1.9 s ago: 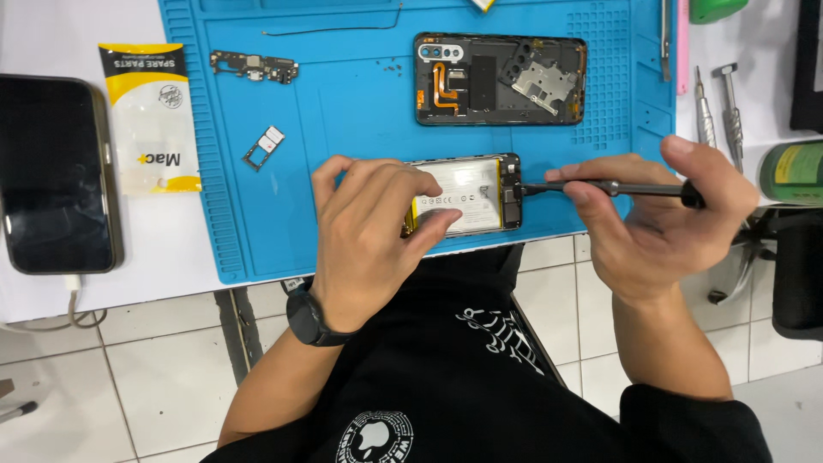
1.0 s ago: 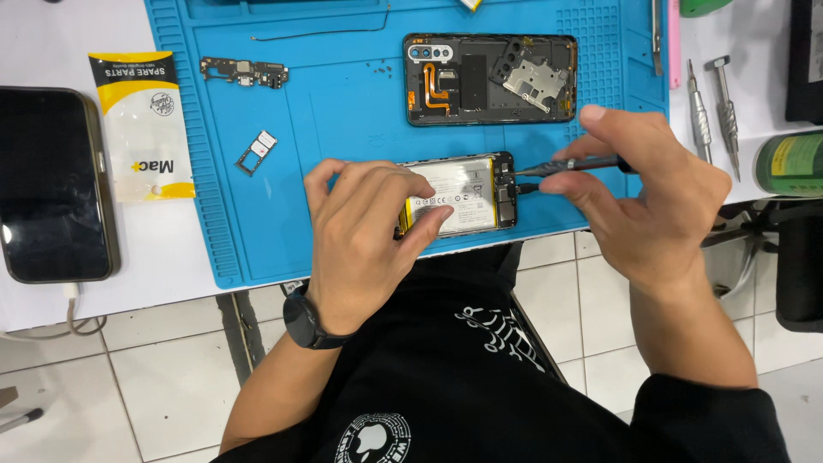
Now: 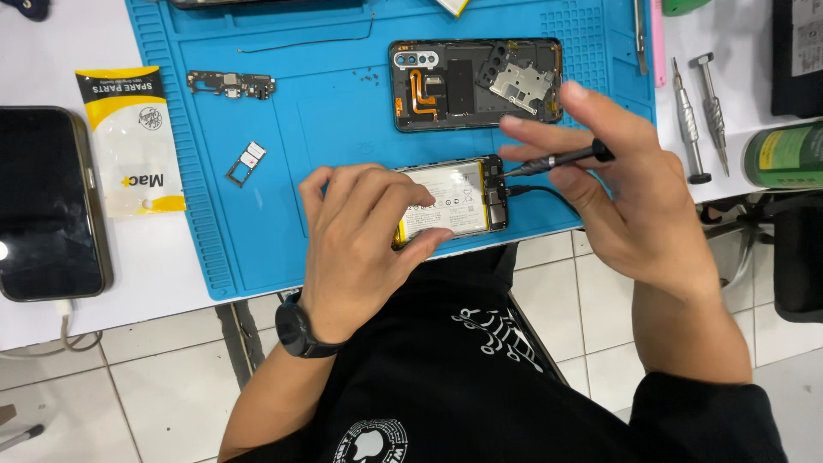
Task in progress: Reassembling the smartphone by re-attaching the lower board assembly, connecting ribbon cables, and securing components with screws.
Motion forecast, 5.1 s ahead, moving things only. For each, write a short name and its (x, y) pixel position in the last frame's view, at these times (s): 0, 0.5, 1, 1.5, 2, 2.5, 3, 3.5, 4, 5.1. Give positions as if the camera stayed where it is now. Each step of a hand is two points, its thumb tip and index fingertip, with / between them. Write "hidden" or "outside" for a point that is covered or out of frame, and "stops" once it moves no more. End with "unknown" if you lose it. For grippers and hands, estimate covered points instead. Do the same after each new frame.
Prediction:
silver precision screwdriver with black cap: (557, 161) (561, 164) (562, 164) (561, 111) (563, 108) (525, 179) (517, 183) (525, 197) (605, 216) (562, 242)
left hand: (456, 235)/(423, 213) (458, 235)/(424, 212) (457, 236)/(423, 212) (454, 229)/(422, 213) (431, 213)/(419, 203) (424, 211)/(415, 204) (418, 209)/(413, 217) (431, 219)/(423, 216) (454, 225)/(436, 205) (450, 221)/(433, 203)
right hand: (553, 172)/(569, 112) (533, 179)/(567, 128) (538, 174)/(573, 133) (539, 117)/(599, 71) (542, 107)/(601, 68) (526, 183)/(583, 133) (509, 185)/(569, 139) (508, 215)/(578, 151) (580, 215)/(663, 180) (546, 259)/(579, 222)

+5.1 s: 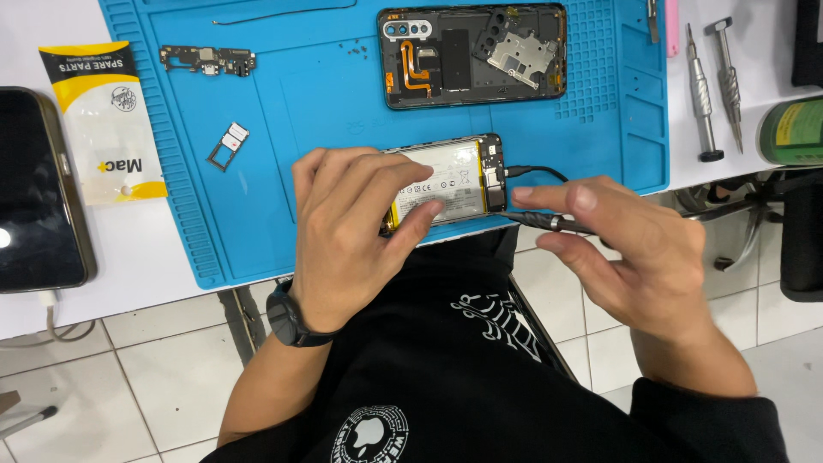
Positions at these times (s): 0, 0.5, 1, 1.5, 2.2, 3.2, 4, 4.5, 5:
silver precision screwdriver with black cap: (559, 224) (543, 230) (559, 227) (550, 233) (551, 232) (569, 235) (641, 188) (644, 182) (654, 183)
left hand: (441, 202)/(423, 184) (439, 202)/(423, 184) (439, 202)/(421, 185) (438, 201)/(424, 185) (442, 205)/(449, 184) (475, 171)/(484, 190) (467, 232)/(478, 201) (468, 237)/(499, 183) (464, 239)/(493, 189)
right hand: (542, 242)/(578, 202) (561, 236)/(557, 223) (553, 253)/(573, 208) (563, 250)/(567, 222) (556, 240)/(566, 209) (557, 240)/(568, 215) (626, 190)/(757, 120) (630, 184)/(743, 117) (650, 178)/(760, 118)

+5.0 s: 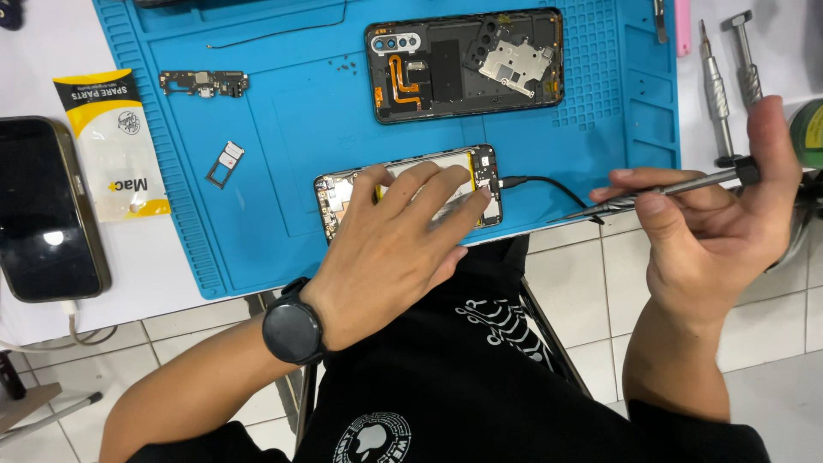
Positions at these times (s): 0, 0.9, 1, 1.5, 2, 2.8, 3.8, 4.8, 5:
opened smartphone with exposed battery: (409, 197) (410, 199) (410, 200) (409, 201) (403, 205) (396, 209) (401, 208) (406, 210) (409, 210)
silver precision screwdriver with black cap: (656, 194) (658, 190) (660, 189) (665, 188) (742, 146) (701, 121) stops
black charging cable: (558, 184) (558, 184) (558, 184) (558, 184) (558, 184) (558, 184) (561, 240) (571, 232) (570, 231)
left hand: (457, 251)/(482, 203) (465, 260)/(493, 197) (468, 263)/(492, 195) (470, 266)/(490, 196) (367, 268)/(326, 199) (370, 257)/(324, 187) (380, 220)/(395, 178) (317, 219)/(386, 176) (310, 218)/(381, 182)
right hand: (653, 188)/(773, 124) (655, 179)/(776, 116) (656, 181)/(775, 120) (659, 179)/(786, 117) (731, 139)/(765, 120) (530, 201)/(556, 135) (470, 211)/(397, 196) (480, 238)/(451, 221) (481, 242)/(454, 213)

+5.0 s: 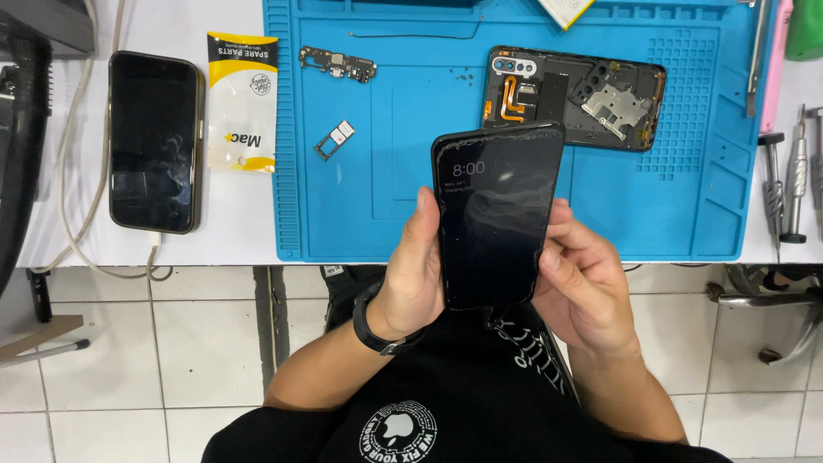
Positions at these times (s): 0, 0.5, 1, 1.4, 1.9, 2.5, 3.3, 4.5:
opened smartphone with exposed battery: (495, 215) (494, 206) (481, 193) (483, 181) (483, 218) (494, 228) (476, 180) (500, 211)
black charging cable: (634, 268) (653, 268) (663, 275) (671, 274) (704, 281) (714, 280) (681, 277) (734, 304)
left hand: (418, 199)/(491, 182) (415, 189)/(494, 173) (402, 176)/(531, 170) (402, 171)/(503, 143) (490, 207)/(537, 188) (499, 223)/(539, 208) (453, 200)/(497, 139) (474, 346)/(517, 212)
right hand: (553, 259)/(531, 228) (552, 261)/(528, 227) (540, 275)/(539, 219) (527, 264)/(535, 213) (555, 242)/(543, 235) (561, 254)/(557, 260) (559, 227)/(529, 210) (614, 233)/(558, 219)

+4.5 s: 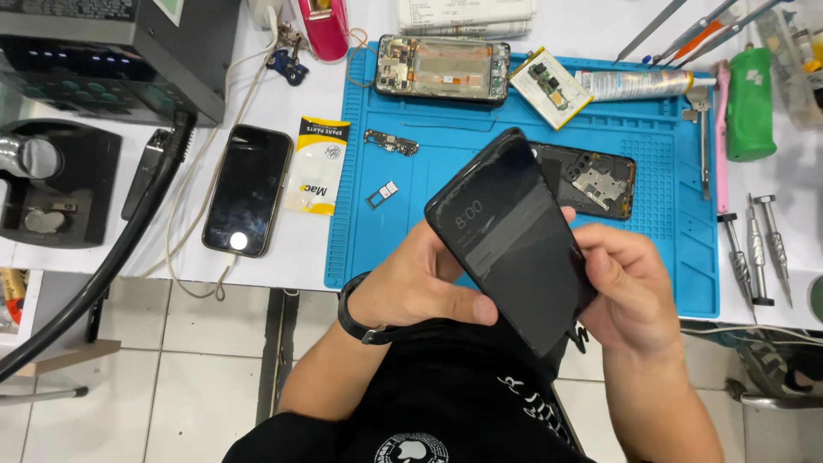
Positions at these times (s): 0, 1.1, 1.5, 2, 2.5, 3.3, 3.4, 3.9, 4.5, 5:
opened smartphone with exposed battery: (512, 242) (527, 10) (520, 16) (514, 15) (511, 11) (503, 3) (504, 1) outside outside outside
black charging cable: (701, 331) (624, 162) (617, 161) (610, 162) (649, 224) (641, 199) (640, 199) (640, 197) (644, 203) (639, 197)
left hand: (495, 317)/(524, 231) (611, 44)/(512, 15) (604, 44)/(506, 22) (594, 44)/(500, 24) (586, 35)/(493, 13) (574, 30)/outside (581, 32)/outside (586, 19)/outside (585, 29)/outside (577, 34)/outside
right hand: (596, 260)/(556, 255) (642, 56)/(564, 20) (626, 54)/(556, 26) (618, 55)/(552, 27) (639, 46)/(561, 24) (626, 38)/(561, 25) (628, 37)/(559, 21) (623, 35)/(555, 16) (622, 45)/(574, 18) (641, 45)/outside

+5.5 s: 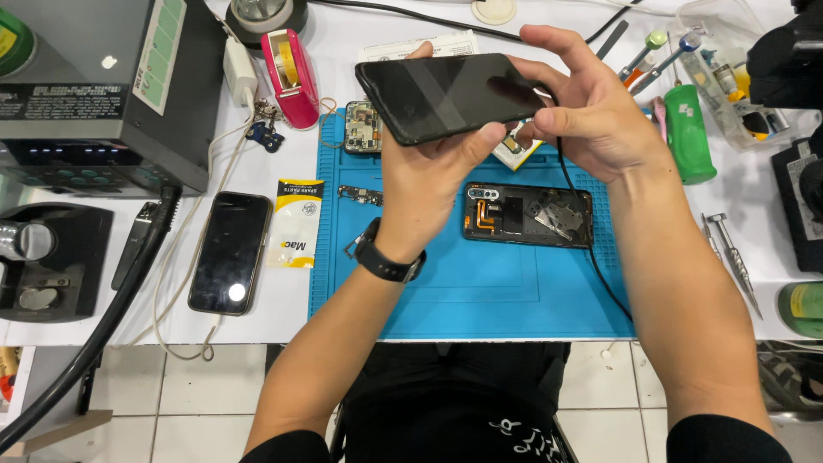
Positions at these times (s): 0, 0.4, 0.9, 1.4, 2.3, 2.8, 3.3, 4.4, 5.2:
opened smartphone with exposed battery: (450, 96) (445, 93) (431, 69) (433, 74) (420, 98) (433, 104) (417, 93) (445, 103) (480, 160)
black charging cable: (585, 231) (586, 212) (577, 219) (583, 224) (534, 286) (516, 280) (489, 294) (511, 296) (496, 289)
left hand: (496, 134)/(429, 58) (485, 135)/(431, 57) (484, 91)/(418, 71) (483, 91)/(415, 78) (363, 79)/(444, 55) (378, 81)/(479, 72) (367, 83)/(461, 72) (403, 99)/(487, 100) (442, 154)/(513, 174)
right hand: (537, 128)/(525, 42) (527, 127)/(527, 56) (529, 104)/(513, 60) (530, 110)/(510, 76) (561, 117)/(556, 115) (554, 165)/(543, 166) (530, 391)/(509, 344) (606, 276)/(602, 269) (537, 172)/(562, 115)

